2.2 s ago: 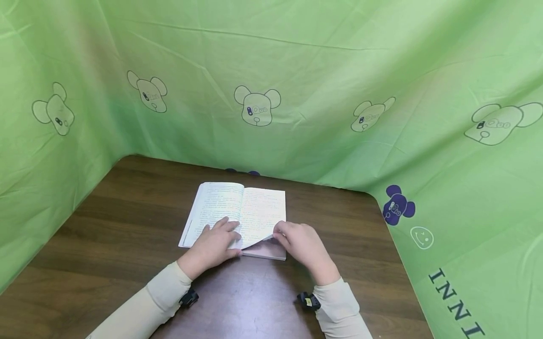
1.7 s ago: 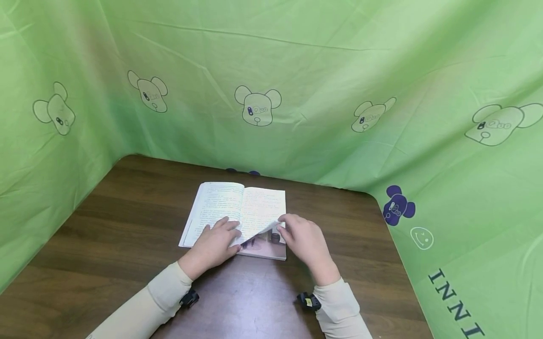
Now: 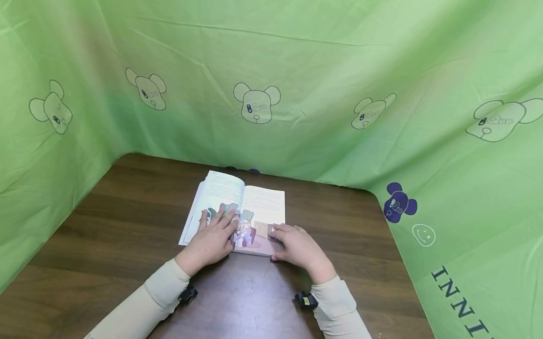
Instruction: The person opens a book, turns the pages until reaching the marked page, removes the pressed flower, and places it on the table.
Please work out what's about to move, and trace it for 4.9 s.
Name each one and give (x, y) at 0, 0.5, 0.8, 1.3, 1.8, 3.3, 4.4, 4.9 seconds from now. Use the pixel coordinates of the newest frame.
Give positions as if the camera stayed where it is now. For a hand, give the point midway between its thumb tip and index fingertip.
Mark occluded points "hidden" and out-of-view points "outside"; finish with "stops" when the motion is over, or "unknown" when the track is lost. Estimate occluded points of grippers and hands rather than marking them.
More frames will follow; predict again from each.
left hand: (249, 231) (249, 231) (253, 234) (259, 244) (256, 236) (251, 231) (254, 236) (259, 243)
right hand: (284, 246) (286, 246) (290, 248) (288, 236) (292, 221) (288, 247) (293, 245) (291, 232)

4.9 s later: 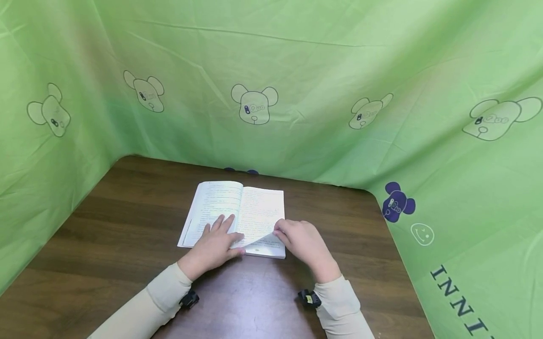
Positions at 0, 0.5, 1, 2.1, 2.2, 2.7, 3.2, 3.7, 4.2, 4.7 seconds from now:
left hand: (257, 244) (252, 227) (249, 219) (244, 230) (244, 229) (249, 232) (255, 242) (255, 242) (249, 220) (249, 219)
right hand: (290, 233) (294, 219) (286, 234) (286, 248) (287, 248) (288, 247) (289, 237) (289, 230) (292, 223) (286, 242)

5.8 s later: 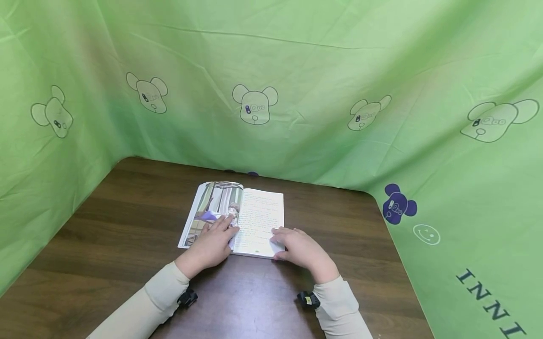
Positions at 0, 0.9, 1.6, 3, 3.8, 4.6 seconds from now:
right hand: (287, 250) (290, 244) (288, 230) (291, 236) (285, 245) (288, 248)

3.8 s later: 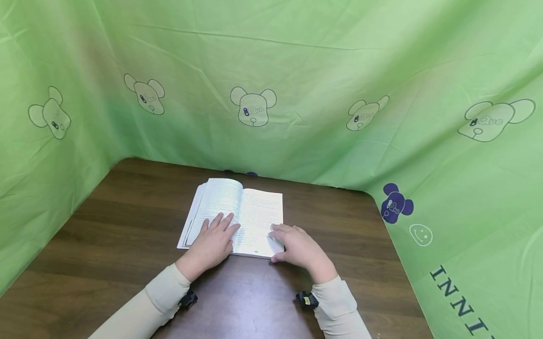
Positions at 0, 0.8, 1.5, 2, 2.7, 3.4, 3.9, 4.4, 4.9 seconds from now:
left hand: (249, 233) (249, 237) (255, 250) (252, 242) (254, 226) (250, 225) (247, 229) (243, 231) (238, 235)
right hand: (285, 247) (288, 250) (290, 239) (292, 224) (295, 226) (296, 226) (296, 227) (292, 227) (283, 227)

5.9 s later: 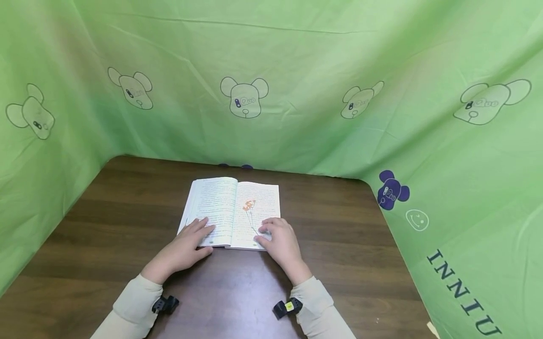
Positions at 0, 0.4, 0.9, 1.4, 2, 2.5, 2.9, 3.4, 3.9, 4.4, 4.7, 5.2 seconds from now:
pressed orange flower: (250, 212) (250, 212) (246, 212) (245, 210) (254, 202) (273, 197) (291, 199) (297, 204) (296, 209) stops
right hand: (271, 235) (274, 233) (275, 233) (276, 231) (284, 222) (301, 218) (317, 219) (323, 223) (322, 229) stops

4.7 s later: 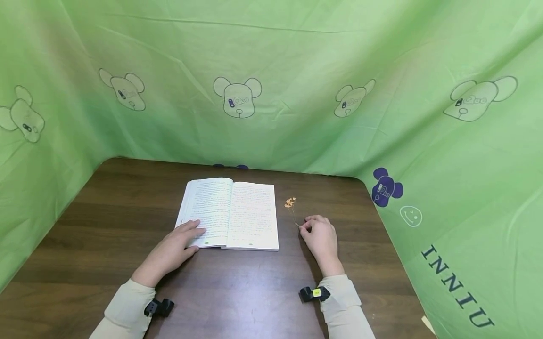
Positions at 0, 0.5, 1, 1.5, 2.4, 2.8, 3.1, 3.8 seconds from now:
left hand: (215, 238) (215, 238) (216, 239) (217, 237) (213, 234) (213, 233) (214, 232) (220, 226)
right hand: (317, 228) (317, 228) (318, 219) (301, 219) (280, 235) (282, 240) stops

